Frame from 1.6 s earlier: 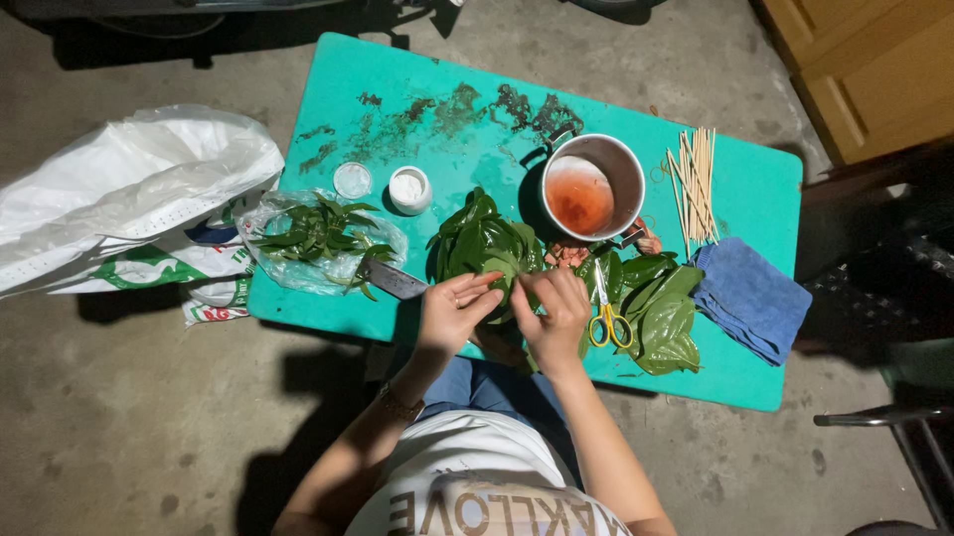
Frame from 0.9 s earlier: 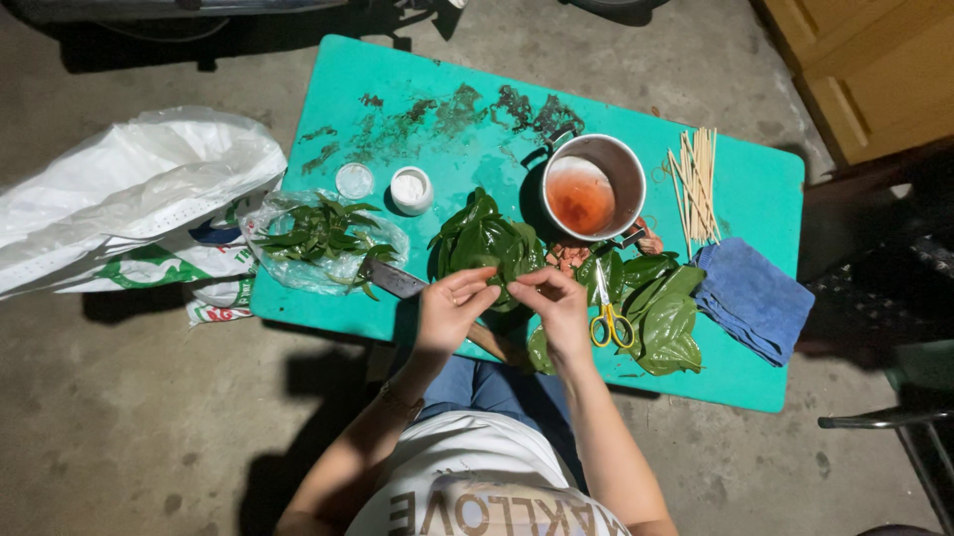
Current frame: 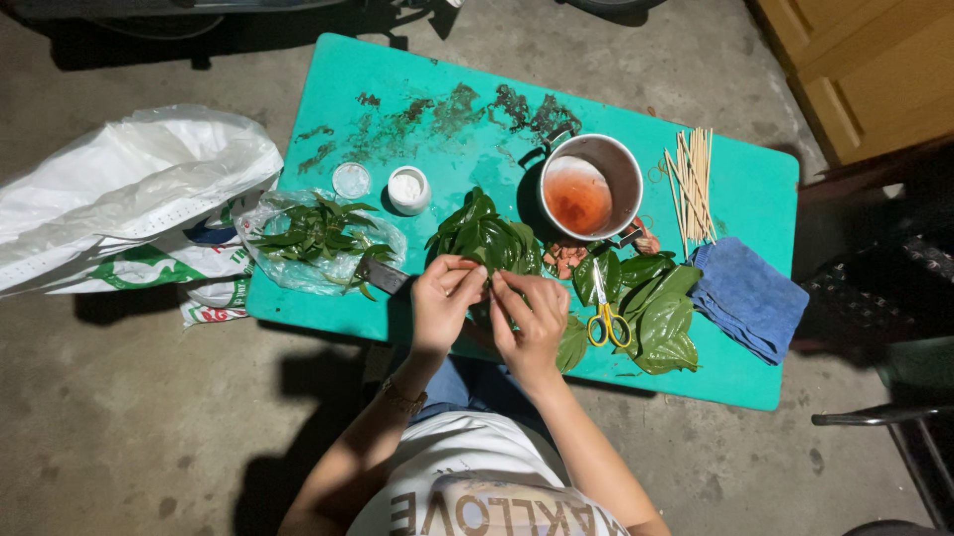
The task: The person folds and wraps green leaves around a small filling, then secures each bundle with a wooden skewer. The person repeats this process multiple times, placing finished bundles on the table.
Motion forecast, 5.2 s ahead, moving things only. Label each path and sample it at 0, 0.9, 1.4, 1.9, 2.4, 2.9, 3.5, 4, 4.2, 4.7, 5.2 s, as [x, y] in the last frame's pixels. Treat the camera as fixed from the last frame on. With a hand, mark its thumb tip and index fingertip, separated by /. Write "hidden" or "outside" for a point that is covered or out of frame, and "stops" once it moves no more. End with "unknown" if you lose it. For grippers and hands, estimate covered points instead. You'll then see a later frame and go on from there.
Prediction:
wooden-handled knife: [405, 286] [405, 286] [405, 286] [405, 286] [431, 299] [437, 299] [430, 297] [428, 296] [426, 296] [433, 295] [441, 297]
folded green leaf: [487, 283] [494, 287] [492, 287] [460, 297] [365, 258] [371, 256] [369, 258] [366, 258] [367, 258] [371, 257] [370, 267]
left hand: [479, 272]/[476, 266] [485, 280]/[479, 257] [481, 282]/[484, 272] [465, 294]/[462, 289] [359, 257]/[355, 247] [364, 254]/[358, 248] [358, 254]/[358, 249] [366, 256]/[357, 252] [364, 255]/[355, 255] [368, 254]/[362, 255] [336, 265]/[332, 256]
right hand: [494, 297]/[496, 277] [509, 282]/[508, 275] [499, 284]/[495, 280] [477, 295]/[475, 293] [471, 336]/[481, 319] [478, 334]/[481, 313] [474, 334]/[473, 309] [467, 331]/[468, 306] [467, 335]/[467, 307] [470, 331]/[469, 304] [473, 337]/[481, 305]

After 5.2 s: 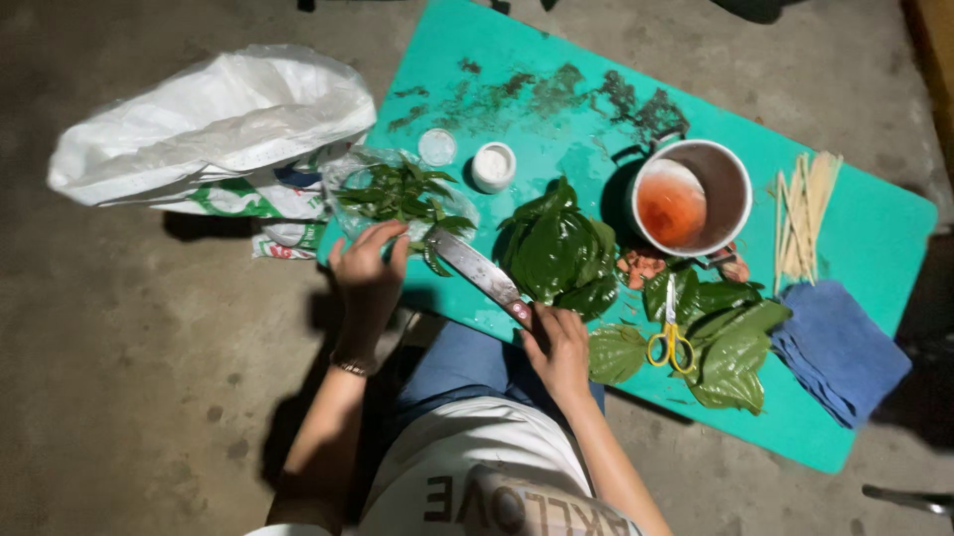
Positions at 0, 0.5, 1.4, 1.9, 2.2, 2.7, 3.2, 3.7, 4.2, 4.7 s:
yellow-handled scissors: [669, 329] [669, 329] [669, 329] [669, 329] [666, 329] [665, 353] [590, 341] [593, 362] [620, 333] [675, 348]
wooden-handled knife: [501, 289] [524, 294] stops
broad green leaf: [616, 353] [614, 351] [609, 304] [572, 289] [572, 276] [570, 270] [590, 279] stops
left hand: [402, 239]/[400, 230] [563, 290]/[564, 279] [599, 312]/[601, 288] [576, 296]/[585, 279] [569, 286]/[576, 266] [564, 280]/[575, 254] [572, 289]/[595, 268] [564, 278]/[587, 257] [575, 288]/[599, 263] [571, 284]/[591, 256]
right hand: [524, 333]/[538, 303] [655, 332]/[656, 324] [630, 302]/[627, 281] [669, 335]/[681, 329] [663, 353]/[679, 350] [676, 379]/[662, 366] [609, 369]/[586, 372] [618, 389]/[593, 385] [626, 368]/[642, 356] [670, 376]/[683, 372]

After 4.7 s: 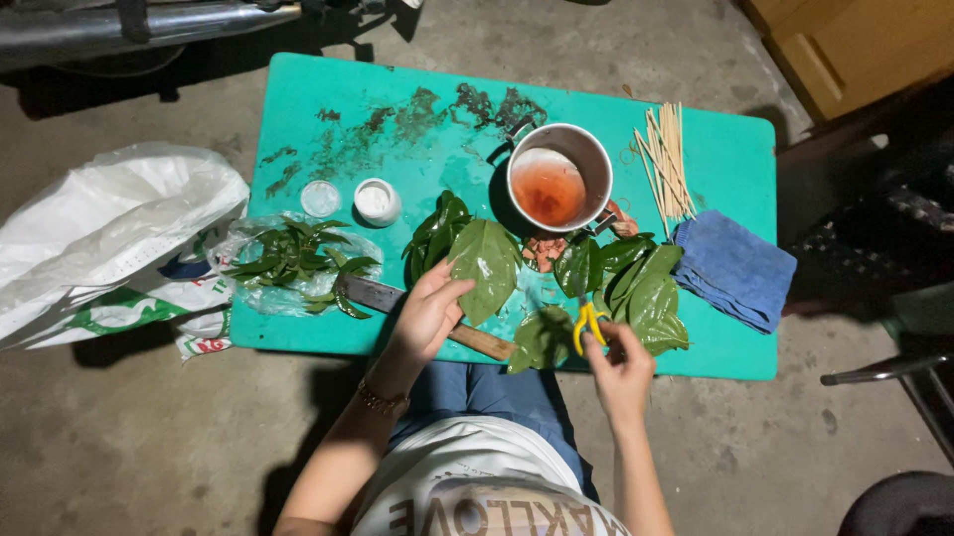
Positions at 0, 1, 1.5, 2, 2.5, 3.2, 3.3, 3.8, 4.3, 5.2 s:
broad green leaf: [483, 268] [494, 273] [494, 267] [505, 277] [505, 275] [515, 278] [515, 278] [512, 279] stops
left hand: [468, 281]/[481, 249] [490, 290]/[490, 266] [498, 289]/[494, 267] [508, 298]/[503, 275] [517, 312]/[508, 272] [484, 293]/[496, 288] [495, 298]/[498, 288] [503, 298]/[499, 283] [506, 328]/[516, 309] [505, 312]/[492, 282]
right hand: [589, 337]/[600, 329] [522, 300]/[526, 284] [504, 313]/[507, 284] [520, 303]/[521, 293] [526, 292]/[529, 290] [530, 282]/[531, 285] [527, 285]/[529, 288] [520, 296]/[520, 289] [526, 292]/[529, 286] [517, 307]/[516, 293]

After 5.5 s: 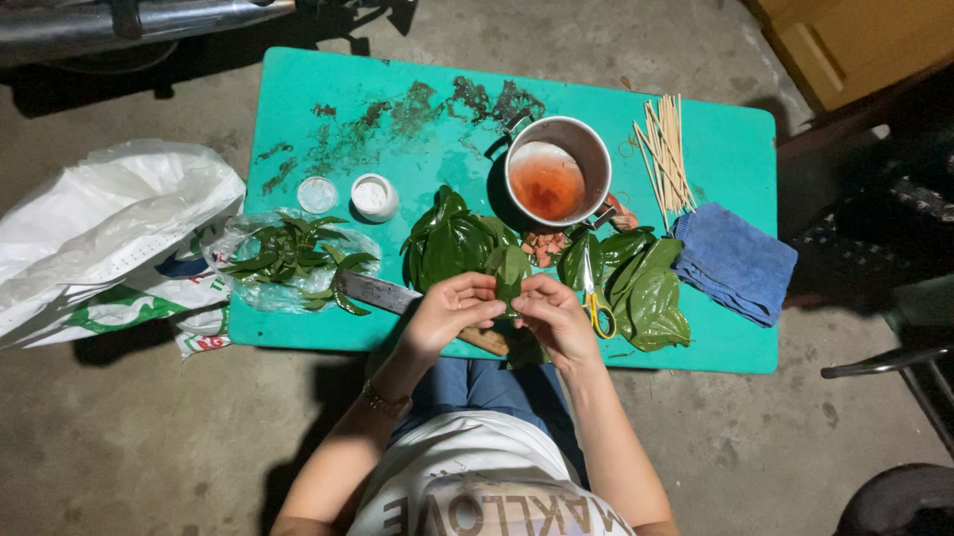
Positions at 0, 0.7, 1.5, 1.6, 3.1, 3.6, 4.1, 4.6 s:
right hand: [522, 303]/[521, 290] [516, 297]/[513, 280] [525, 289]/[527, 280] [526, 288]/[527, 277] [535, 283]/[530, 282] [543, 274]/[536, 279] [530, 287]/[532, 281] [514, 297]/[516, 281]

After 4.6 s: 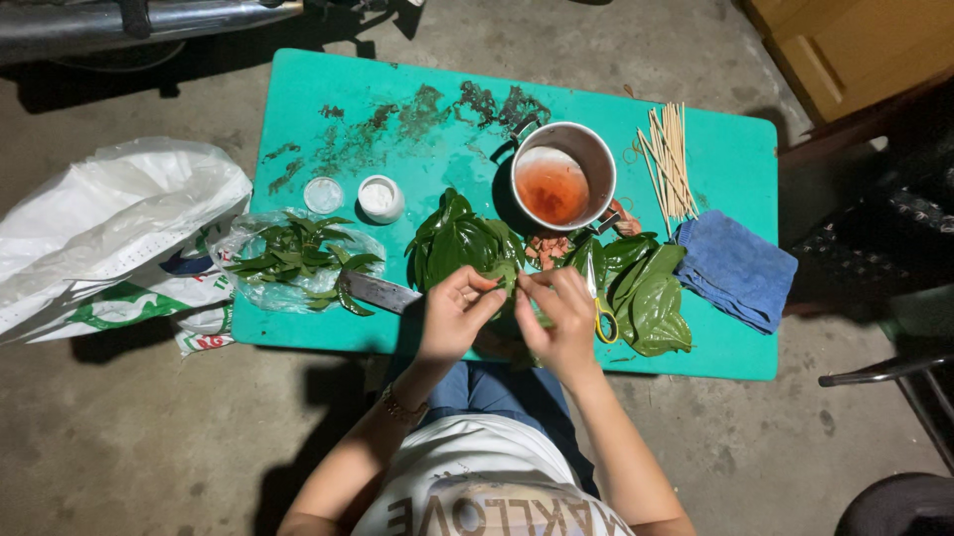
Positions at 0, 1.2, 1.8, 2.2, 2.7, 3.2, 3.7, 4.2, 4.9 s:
broad green leaf: [505, 278] [504, 275] [518, 272] [513, 272] [508, 268] [495, 278] [484, 283] [390, 276] [353, 272]
left hand: [501, 294]/[496, 291] [490, 271]/[481, 266] [506, 277]/[499, 259] [504, 273]/[497, 261] [500, 269]/[496, 254] [485, 270]/[488, 259] [475, 280]/[473, 267] [384, 288]/[380, 273] [345, 278]/[340, 268]
right hand: [521, 297]/[524, 281] [513, 279]/[517, 273] [531, 277]/[536, 274] [520, 279]/[523, 276] [511, 276]/[516, 265] [510, 284]/[503, 268] [504, 276]/[495, 274] [480, 301]/[479, 297] [467, 342]/[467, 318]

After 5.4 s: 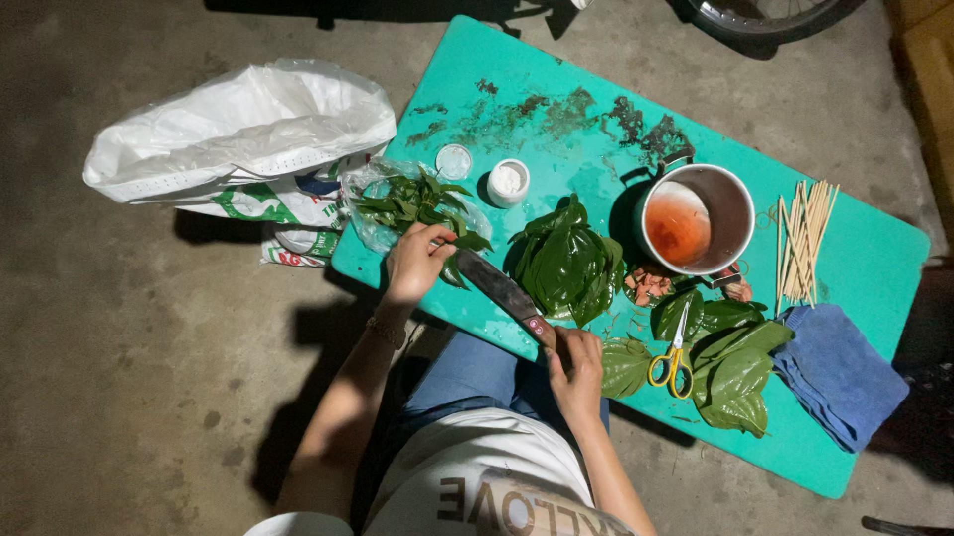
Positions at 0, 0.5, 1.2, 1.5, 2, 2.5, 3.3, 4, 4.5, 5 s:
right hand: [551, 354]/[558, 329] [567, 367]/[577, 344] [475, 268]/[469, 254] [469, 259]/[466, 250] [471, 266]/[471, 255] [471, 263]/[459, 238] [468, 265]/[458, 245] [472, 269]/[461, 253] [468, 271]/[458, 256] [463, 273]/[457, 261]

